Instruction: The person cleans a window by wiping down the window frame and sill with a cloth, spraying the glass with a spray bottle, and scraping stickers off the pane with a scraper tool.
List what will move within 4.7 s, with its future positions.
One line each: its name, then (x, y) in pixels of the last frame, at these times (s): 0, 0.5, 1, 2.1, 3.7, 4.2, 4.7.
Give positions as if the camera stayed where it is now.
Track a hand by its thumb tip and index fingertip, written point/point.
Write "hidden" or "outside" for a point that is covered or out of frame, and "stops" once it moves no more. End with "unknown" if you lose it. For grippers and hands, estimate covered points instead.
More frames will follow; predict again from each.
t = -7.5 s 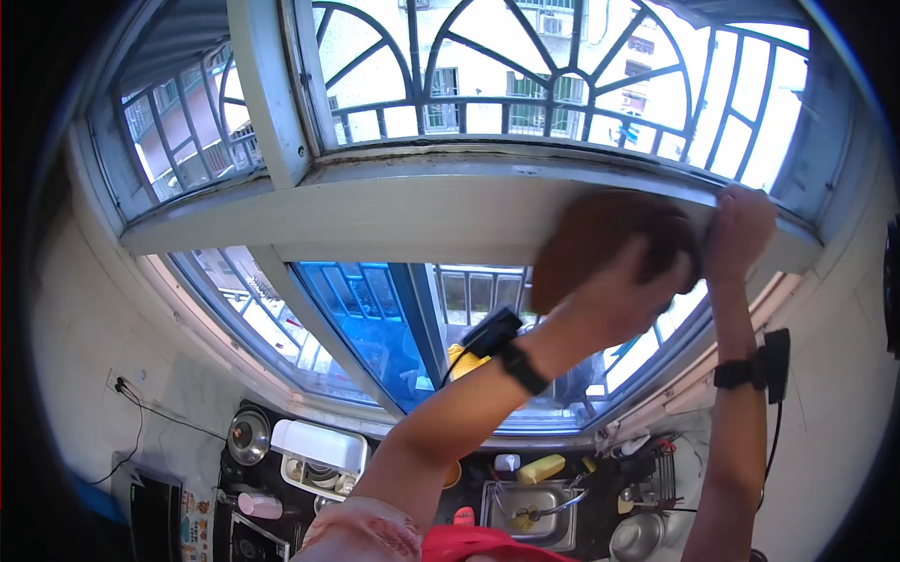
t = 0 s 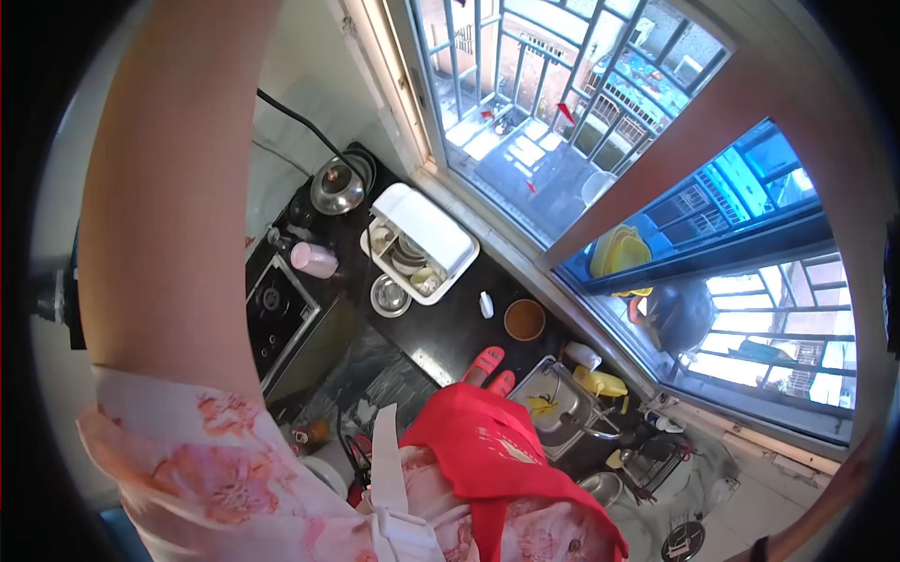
brown cloth: hidden hidden outside outside hidden outside (312, 16)

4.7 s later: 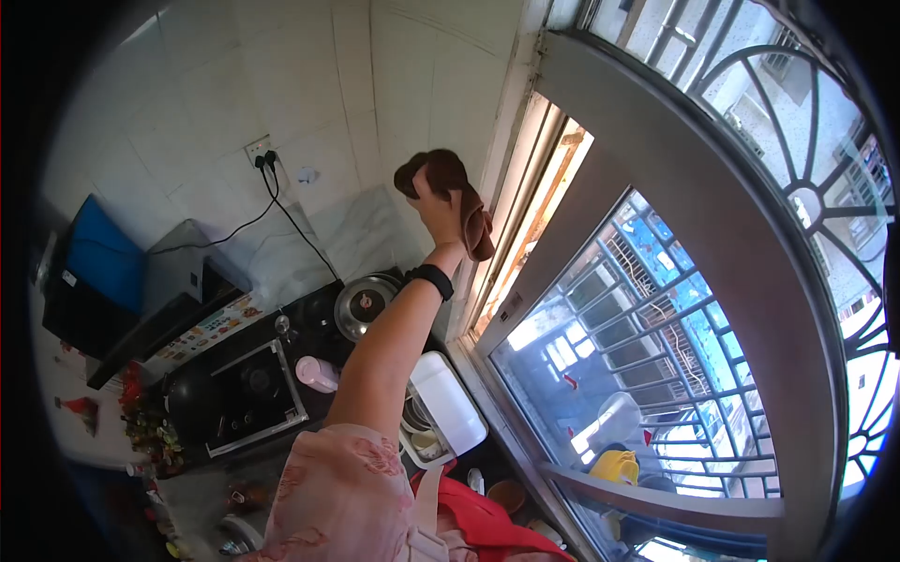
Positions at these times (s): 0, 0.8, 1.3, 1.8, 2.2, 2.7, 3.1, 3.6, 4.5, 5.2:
brown cloth: (450, 194) (457, 235) (474, 148) (500, 316) (520, 318) (584, 417) (610, 473) (617, 475) (622, 498) outside
blue-tinted sliding window pane: (636, 358) (636, 358) (636, 358) (636, 358) (652, 387) (688, 465) (681, 538) (689, 549) (696, 554) (659, 505)
left hand: (451, 185)/(423, 172) (461, 221)/(442, 202) (535, 173)/(553, 156) (507, 293)/(516, 265) (526, 315)/(536, 296) (596, 440)/(615, 406) (618, 493)/(646, 464) (612, 490)/(648, 469) (621, 510)/(645, 479) outside

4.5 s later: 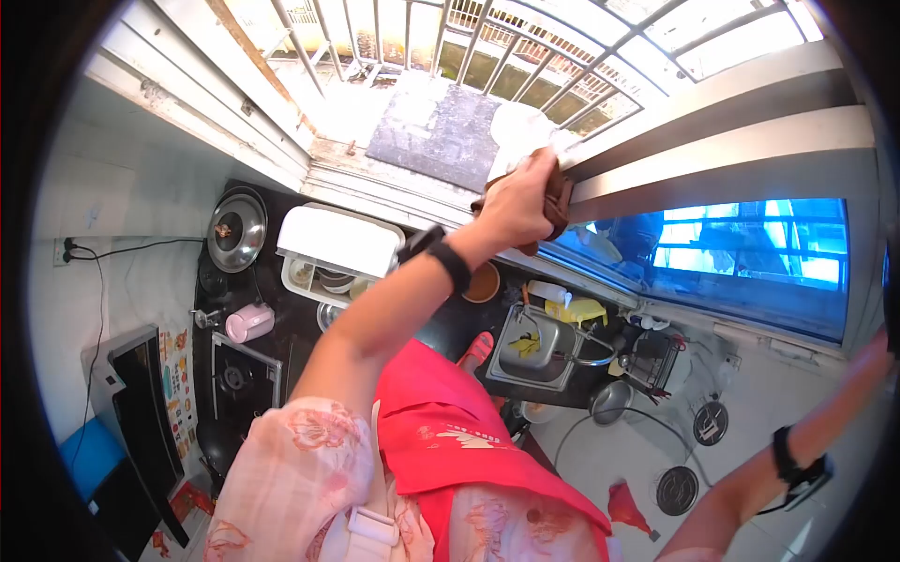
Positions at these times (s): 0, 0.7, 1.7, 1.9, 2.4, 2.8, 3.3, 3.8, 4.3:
brown cloth: (537, 200) (558, 448) (419, 320) (410, 318) (412, 321) (409, 319) (408, 310) (402, 305) (394, 303)
blue-tinted sliding window pane: (717, 246) (642, 206) stops
stack of steel bowls: (332, 316) (332, 316) (332, 316) (339, 319) (326, 330) (315, 322) (296, 331) (283, 338) (314, 329)
left hand: (548, 218)/(550, 155) (444, 421)/(432, 413) (326, 321)/(314, 317) (328, 319)/(318, 315) (321, 346)/(317, 344) (318, 340)/(316, 336) (302, 342)/(297, 339) (284, 331)/(287, 331) (311, 295)/(310, 292)

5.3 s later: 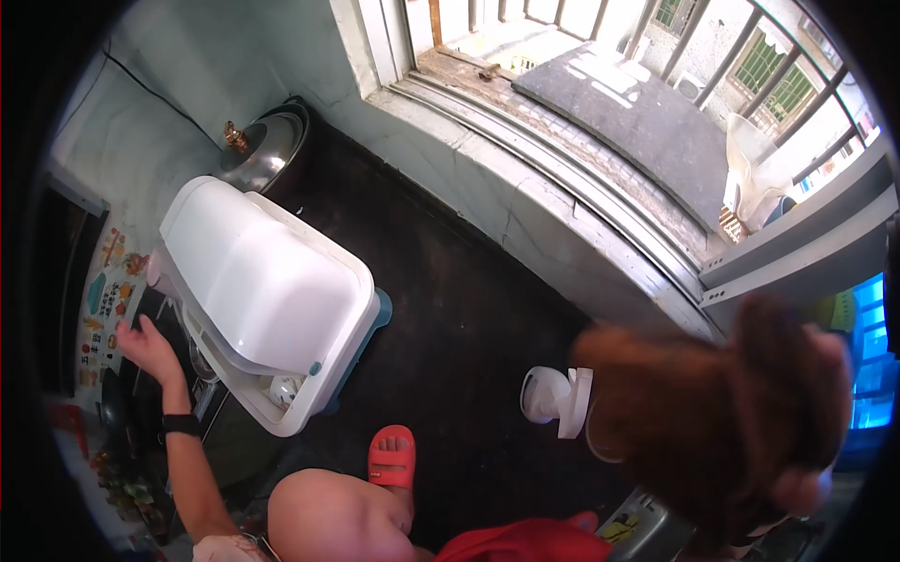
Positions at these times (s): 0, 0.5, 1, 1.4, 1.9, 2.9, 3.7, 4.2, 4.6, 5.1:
brown cloth: (710, 414) (632, 280) (505, 211) (562, 219) (408, 142) (414, 123) (485, 147) (619, 242) (625, 269) (668, 295)
left hand: (145, 316)/(131, 319) (514, 76)/(500, 67) (541, 60)/(522, 71) (546, 216)/(559, 202) (411, 73)/(395, 59) (419, 76)/(389, 76) (488, 74)/(464, 80) (648, 254)/(625, 254) (685, 222)/(685, 254) (541, 240)/(566, 196)
right hand: (743, 477)/(750, 339) (651, 311)/(650, 254) (508, 185)/(519, 165) (660, 261)/(672, 235) (646, 314)/(666, 277) (642, 309)/(665, 274) (643, 308)/(669, 276) (653, 294)/(665, 280) (681, 299)/(714, 235) (694, 337)/(694, 316)

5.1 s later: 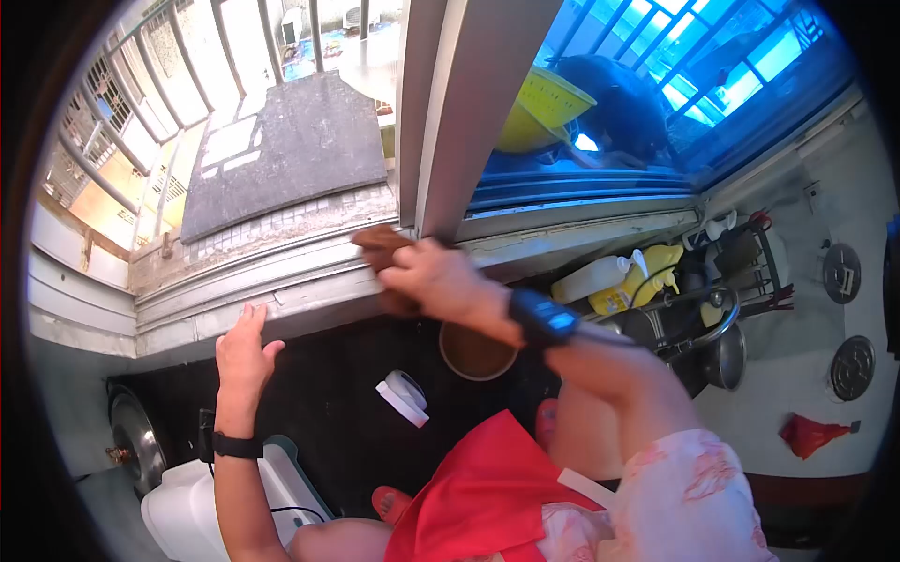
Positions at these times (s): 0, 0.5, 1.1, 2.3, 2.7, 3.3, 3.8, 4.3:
brown cloth: (391, 264) (593, 219) (658, 214) (556, 235) (567, 307) (531, 344) stops
wooden-handled scraper: hidden (570, 313) (570, 313) (570, 313) (570, 313) (570, 313) (614, 360) (612, 355)
left hand: (278, 346)/(261, 305) (296, 336)/(267, 323) (281, 327)/(260, 323) (289, 320)/(270, 311) (289, 319)/(272, 312) (275, 316)/(262, 310) (263, 313)/(251, 309) (263, 319)/(244, 315)
right hand: (420, 290)/(401, 282) (596, 229)/(619, 189) (680, 204)/(689, 197) (612, 229)/(605, 211) (588, 324)/(591, 310) (599, 367)/(602, 362) (627, 389)/(627, 388) (606, 398)/(603, 394)

